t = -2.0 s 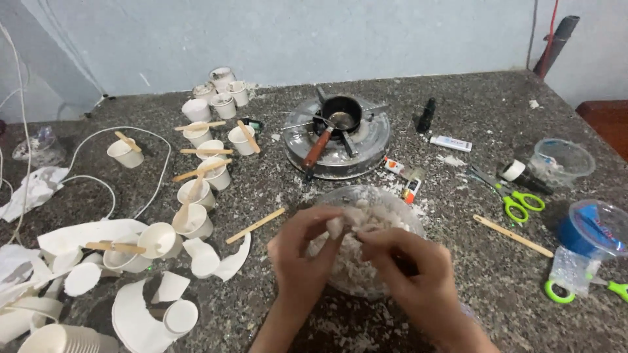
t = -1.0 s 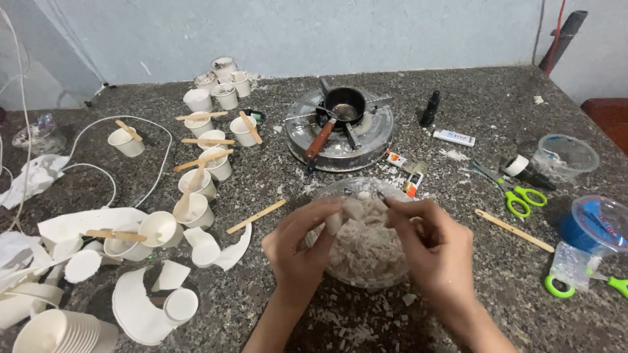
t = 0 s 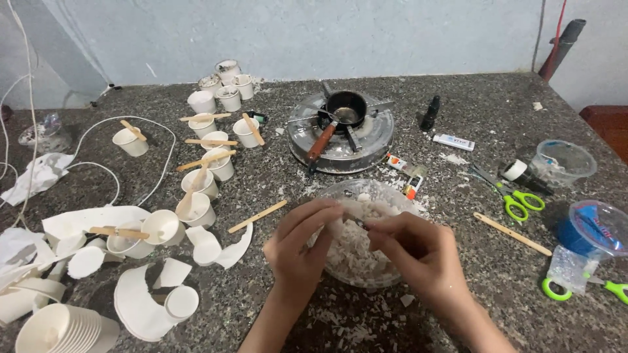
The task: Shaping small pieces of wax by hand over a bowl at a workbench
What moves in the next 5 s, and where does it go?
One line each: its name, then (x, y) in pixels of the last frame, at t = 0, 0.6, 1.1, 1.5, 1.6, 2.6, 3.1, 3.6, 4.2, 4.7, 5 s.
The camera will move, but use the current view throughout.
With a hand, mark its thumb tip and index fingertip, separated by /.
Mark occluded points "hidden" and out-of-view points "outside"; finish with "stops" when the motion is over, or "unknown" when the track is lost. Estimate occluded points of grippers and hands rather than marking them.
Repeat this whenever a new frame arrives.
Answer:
small metal blade: (359, 223) (366, 220) (362, 218) (399, 193) (386, 198) (370, 209) (359, 223) (358, 224) (362, 231) (364, 235) (367, 233)
right hand: (372, 240)/(366, 231) (376, 234)/(371, 226) (374, 232)/(370, 224) (402, 209)/(395, 199) (399, 215)/(391, 212) (382, 228)/(377, 224) (371, 235)/(364, 231) (370, 235)/(360, 233) (372, 243)/(364, 234) (378, 249)/(374, 240) (377, 243)/(373, 242)

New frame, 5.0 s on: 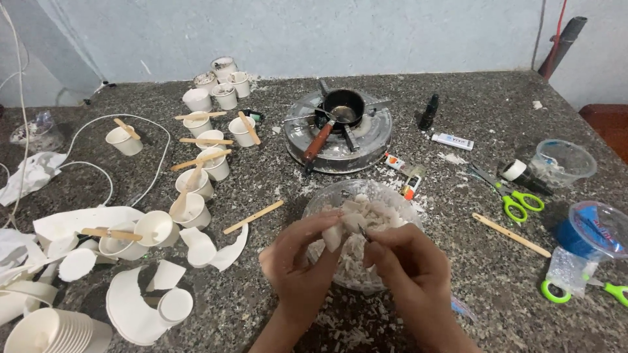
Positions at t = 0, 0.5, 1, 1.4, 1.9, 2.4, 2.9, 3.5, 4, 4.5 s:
right hand: (375, 246)/(371, 244) (372, 245)/(364, 243) (378, 239)/(370, 233) (382, 234)/(378, 230) (382, 235)/(375, 230) (375, 238)/(369, 236) (379, 243)/(377, 238) (371, 250)/(370, 248) (368, 253)/(368, 255) (368, 246)/(366, 253)

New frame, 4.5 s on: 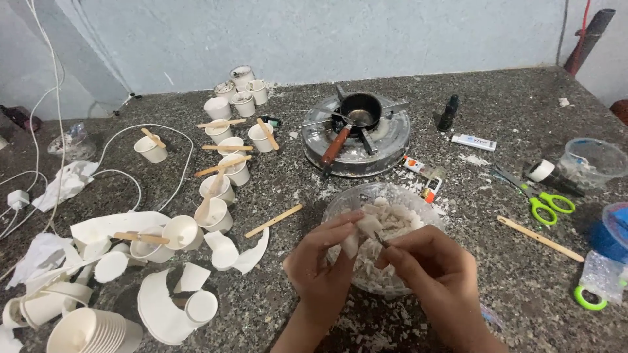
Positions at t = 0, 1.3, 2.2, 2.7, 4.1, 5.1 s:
white wax piece: (351, 242) (355, 237) (357, 237) (361, 237) (370, 246) (364, 233)
small metal blade: (381, 241) (389, 237) (388, 233) (397, 238) (404, 256) (399, 225)
left hand: (358, 239)/(352, 232) (366, 235)/(358, 226) (361, 232)/(359, 226) (370, 235)/(366, 225) (378, 247)/(377, 233) (364, 230)/(363, 224)
right hand: (389, 250)/(387, 256) (395, 249)/(386, 226) (397, 249)/(388, 231) (406, 252)/(388, 224) (418, 262)/(400, 251) (413, 239)/(398, 235)

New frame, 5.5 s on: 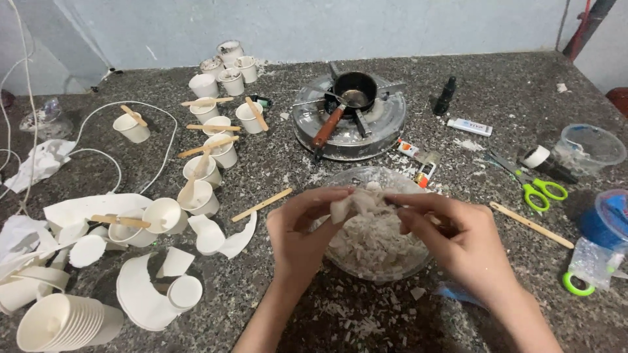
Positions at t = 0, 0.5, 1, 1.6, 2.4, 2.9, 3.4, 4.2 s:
white wax piece: (342, 209) (355, 201) (361, 205) (360, 207) (361, 214) stops
small metal blade: (392, 204) (385, 225) (380, 225) (395, 209) (388, 226) (389, 226) (386, 219) (381, 214)
left hand: (353, 214)/(346, 198) (356, 205)/(360, 191) (365, 214)/(369, 190) (366, 216)/(365, 193) (365, 215)/(366, 197) (365, 219)/(368, 204) stops
right hand: (406, 217)/(392, 198) (394, 236)/(384, 206) (390, 236)/(376, 219) (404, 224)/(392, 203) (392, 235)/(375, 209) (391, 233)/(378, 211) (390, 231)/(377, 208) (393, 225)/(382, 203)

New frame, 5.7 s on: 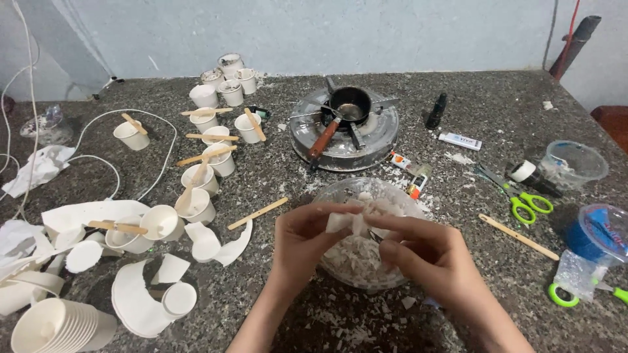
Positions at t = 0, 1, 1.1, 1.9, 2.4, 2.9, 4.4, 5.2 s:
white wax piece: (342, 224) (347, 224) (350, 226) (353, 230) (354, 233) (354, 229) (360, 233) (344, 224)
small metal blade: (376, 236) (381, 237) (383, 232) (381, 227) (375, 228) (379, 220) (375, 227) (386, 211)
left hand: (351, 225)/(354, 209) (354, 226)/(358, 205) (358, 229)/(362, 207) (357, 229)/(363, 215) (356, 226)/(362, 216) (358, 227)/(362, 214) (360, 232)/(365, 217) (353, 222)/(350, 211)
right hand: (382, 246)/(364, 221) (383, 248)/(369, 218) (387, 243)/(370, 224) (389, 239)/(375, 224) (384, 240)/(371, 218) (390, 234)/(378, 216) (386, 236)/(372, 217) (397, 227)/(379, 211)

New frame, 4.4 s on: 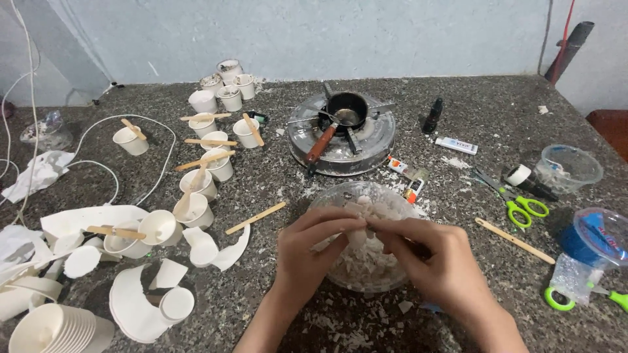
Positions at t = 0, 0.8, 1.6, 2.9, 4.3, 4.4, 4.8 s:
white wax piece: (356, 237) (340, 229) (341, 228) (344, 216) (350, 222) (351, 224) (344, 215)
small metal blade: (371, 231) (381, 215) (375, 238) (362, 233) (371, 222) (387, 208) (358, 233)
left hand: (356, 236)/(361, 222) (349, 227)/(346, 216) (348, 232)/(348, 215) (347, 229)/(348, 207) (351, 229)/(353, 203) (350, 227)/(355, 205) (343, 219)/(346, 190)
right hand: (382, 241)/(368, 222) (392, 232)/(375, 216) (378, 246)/(358, 221) (370, 247)/(363, 205) (380, 241)/(375, 237) (399, 223)/(398, 225) (374, 249)/(368, 240)

